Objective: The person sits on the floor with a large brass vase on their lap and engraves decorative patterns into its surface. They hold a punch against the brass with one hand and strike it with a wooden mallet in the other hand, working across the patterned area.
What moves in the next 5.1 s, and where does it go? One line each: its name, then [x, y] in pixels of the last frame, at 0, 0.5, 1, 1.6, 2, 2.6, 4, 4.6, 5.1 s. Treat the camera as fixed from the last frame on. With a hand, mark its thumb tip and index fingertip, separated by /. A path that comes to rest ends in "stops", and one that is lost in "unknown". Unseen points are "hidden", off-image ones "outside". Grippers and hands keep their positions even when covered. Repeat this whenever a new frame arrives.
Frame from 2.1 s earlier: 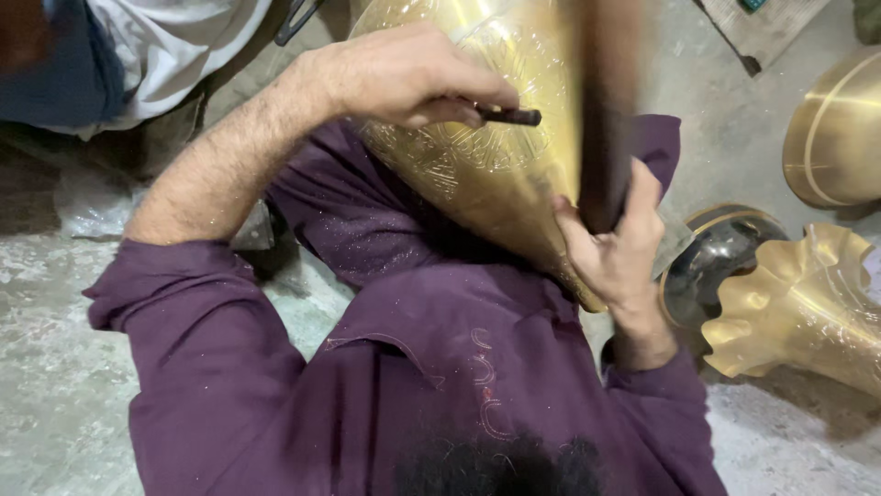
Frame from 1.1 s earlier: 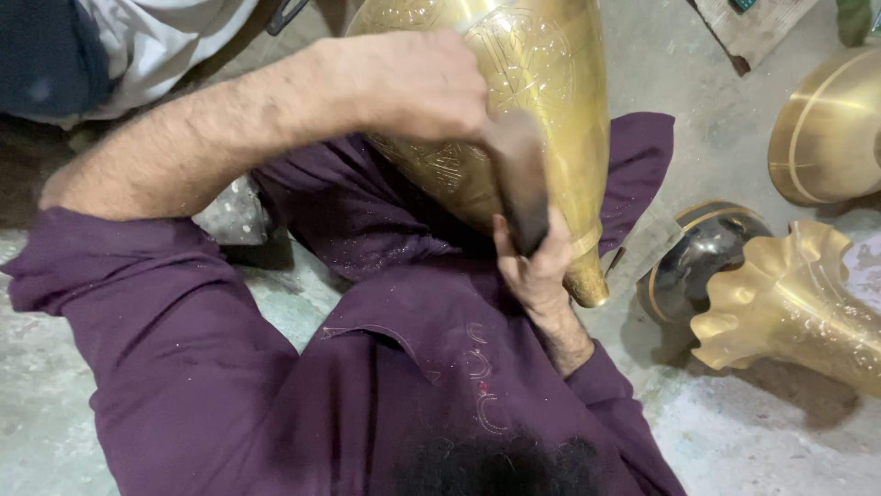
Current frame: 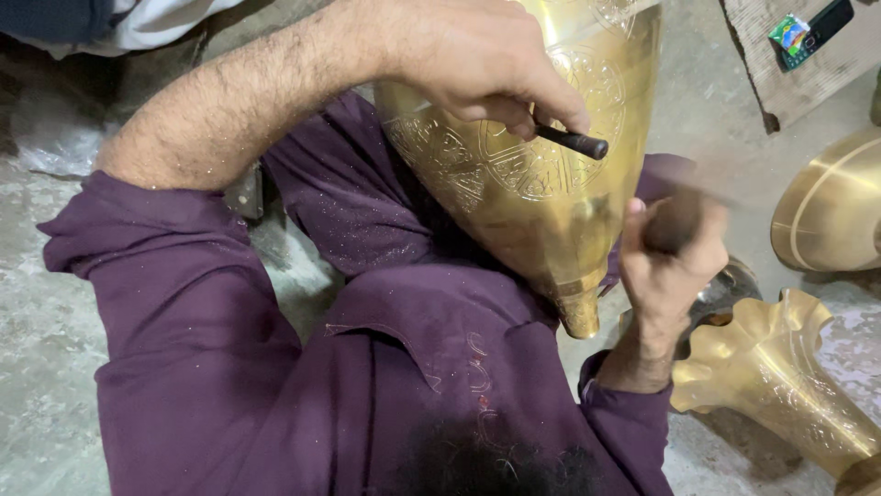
dark metal engraving punch: [567, 139] [553, 93] [519, 53] [455, 40] [433, 61] [486, 30] [564, 156] [579, 136] [565, 154]
wooden block mallet: [691, 204] [688, 119] [781, 27] outside outside outside [640, 185] [737, 197] [635, 184]
left hand: [525, 140]/[583, 132] [516, 111]/[566, 71] [496, 93]/[520, 40] [472, 69]/[457, 21] [463, 79]/[432, 50] [493, 56]/outside [527, 142]/[565, 163] [534, 142]/[590, 138] [522, 144]/[574, 154]
right hand: [643, 203]/[671, 208] [698, 160]/[754, 128] [764, 112]/[804, 77] [728, 29]/outside outside outside [648, 181]/[675, 172] [663, 175]/[685, 177] [647, 177]/[669, 174]

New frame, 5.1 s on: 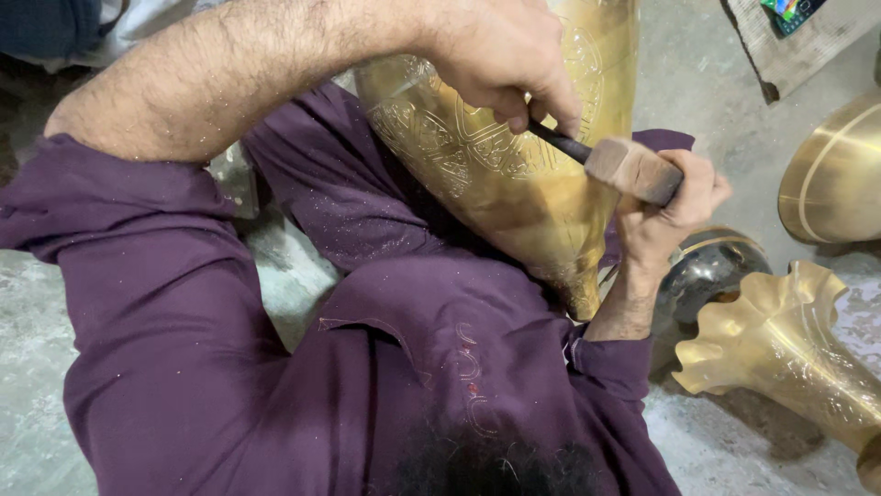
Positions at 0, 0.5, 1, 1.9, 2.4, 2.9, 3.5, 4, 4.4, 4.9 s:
dark metal engraving punch: [557, 141] [558, 134] [552, 133] [483, 25] [436, 61] [465, 43] [495, 13] [585, 76] [591, 93] [579, 74]
wooden block mallet: [633, 171] [719, 187] [652, 185] [631, 78] [638, 18] outside [765, 73] [636, 154] [782, 139] [723, 120]
left hand: [514, 134]/[567, 141] [516, 129]/[566, 133] [510, 131]/[561, 131] [475, 62]/outside [460, 83]/[438, 41] [471, 78]/[464, 24] [488, 57]/outside [548, 102]/[597, 63] [548, 108]/[612, 80] [539, 104]/[587, 61]
right hand: [646, 163]/[668, 158] [653, 155]/[678, 160] [638, 167]/[669, 159] [660, 137]/[686, 111] [758, 51]/[774, 30] [734, 30]/outside [661, 164]/[722, 129] [602, 230]/[663, 185] [647, 212]/[767, 179] [642, 203]/[738, 157]

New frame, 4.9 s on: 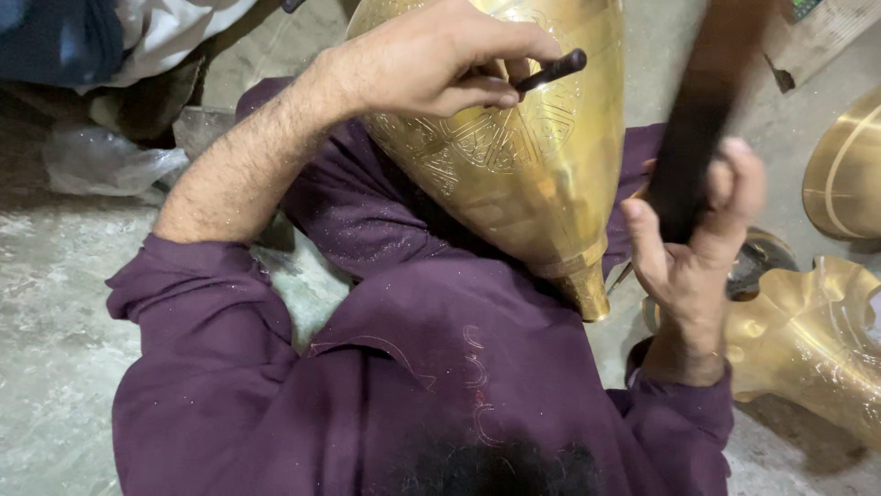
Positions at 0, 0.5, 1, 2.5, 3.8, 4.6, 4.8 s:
dark metal engraving punch: [548, 73] [537, 79] [535, 86] [536, 170] [535, 135] [495, 84] [485, 77]
wooden block mallet: [705, 110] [624, 103] [667, 101] [614, 232] [654, 200] [655, 82] [635, 85]
left hand: [512, 105]/[554, 59] [506, 107]/[545, 56] [502, 115]/[542, 68] [496, 155]/[541, 172] [490, 138]/[541, 133] [475, 110]/[497, 69] [465, 102]/[486, 57]
right hand: [629, 201]/[722, 148] [635, 202]/[706, 137] [637, 197]/[713, 141] [527, 247]/[594, 260] [561, 248]/[653, 247] [673, 165]/[722, 101] [695, 162]/[724, 98]

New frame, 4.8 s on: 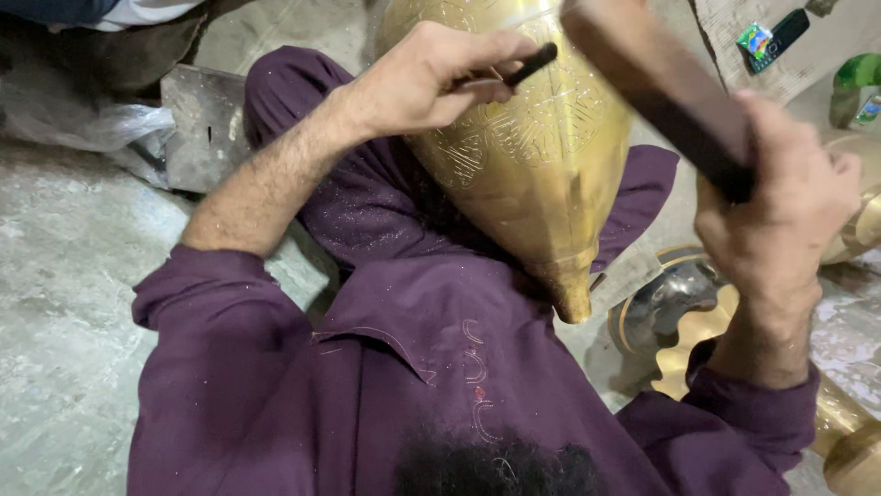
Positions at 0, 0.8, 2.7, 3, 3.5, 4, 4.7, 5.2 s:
dark metal engraving punch: [529, 68] [476, 49] [468, 79] [466, 92] [455, 88] [458, 69] [519, 48] [541, 89]
wooden block mallet: [661, 96] [738, 18] [460, 25] [468, 39] [491, 8] [466, 12] outside [749, 105]
left hand: [502, 90]/[535, 48] [491, 78]/[483, 13] [496, 82]/[476, 61] [483, 92]/[436, 49] [484, 94]/[449, 68] [490, 79]/[465, 47] [514, 75]/[531, 10] [512, 108]/[565, 74]
right hand: [702, 173]/[746, 114] [777, 83]/outside outside outside outside outside [705, 18]/outside [654, 119]/[729, 79]

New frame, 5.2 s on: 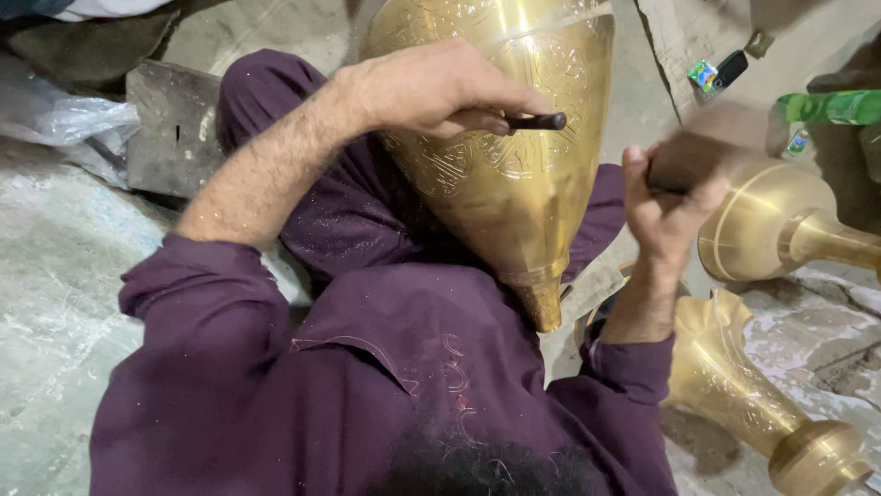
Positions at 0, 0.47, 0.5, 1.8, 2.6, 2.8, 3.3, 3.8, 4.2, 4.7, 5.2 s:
dark metal engraving punch: [531, 123] [530, 163] [528, 166] [518, 123] [528, 149] [526, 156] [518, 189] [527, 168] [526, 142] [508, 113] [528, 95]
wooden block mallet: [709, 149] [658, 238] [612, 220] [601, 144] [655, 219] [662, 228] [580, 217] [672, 226] [615, 193] [635, 125] [622, 128]
left hand: [503, 138]/[555, 111] [495, 150]/[543, 164] [496, 150]/[544, 169] [494, 142]/[541, 111] [488, 156]/[544, 141] [488, 160]/[543, 155] [484, 167]/[525, 181] [487, 158]/[538, 163] [489, 151]/[545, 135] [482, 136]/[511, 96] [499, 124]/[527, 78]
right hand: [628, 155]/[693, 125] [606, 194]/[639, 195] [603, 194]/[632, 197] [624, 170]/[663, 156] [603, 211]/[637, 204] [602, 209]/[624, 209] [590, 226]/[611, 215] [598, 211]/[615, 213] [636, 194]/[665, 191] [698, 174]/[725, 145] [637, 185]/[674, 181]

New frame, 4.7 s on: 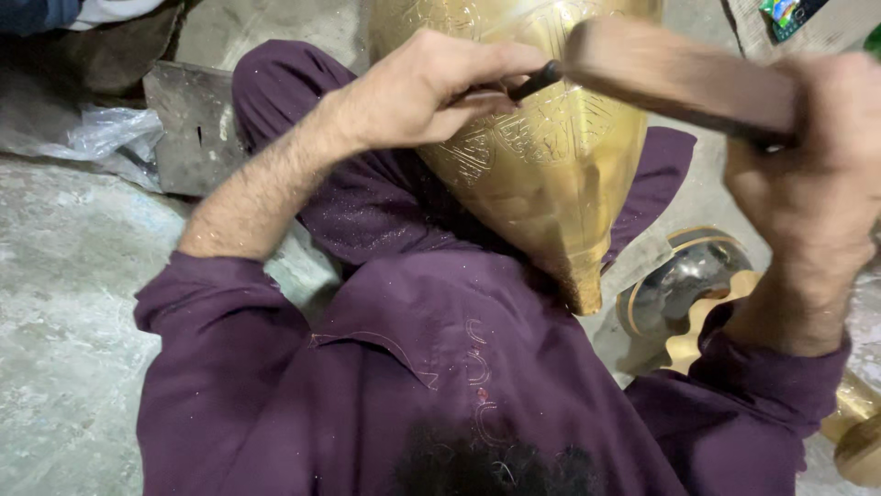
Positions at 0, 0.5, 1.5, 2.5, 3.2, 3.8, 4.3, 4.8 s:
dark metal engraving punch: [534, 83] [556, 62] [573, 92] [475, 44] [506, 28] [577, 64] [571, 97] outside
wooden block mallet: [681, 80] [667, 82] [824, 104] outside outside [826, 53] [700, 121] [673, 34]
left hand: [506, 108]/[536, 64] [524, 94]/[554, 42] [529, 106]/[590, 75] [496, 73]/[469, 21] [510, 66]/outside [538, 90]/[605, 40] [532, 106]/[604, 79] [511, 43]/outside
right hand: [754, 132]/[790, 98] [681, 147]/[726, 140] [727, 126]/[772, 108] outside [741, 25]/outside [727, 106]/[780, 75] [679, 140]/[741, 117] [702, 93]/[745, 66]

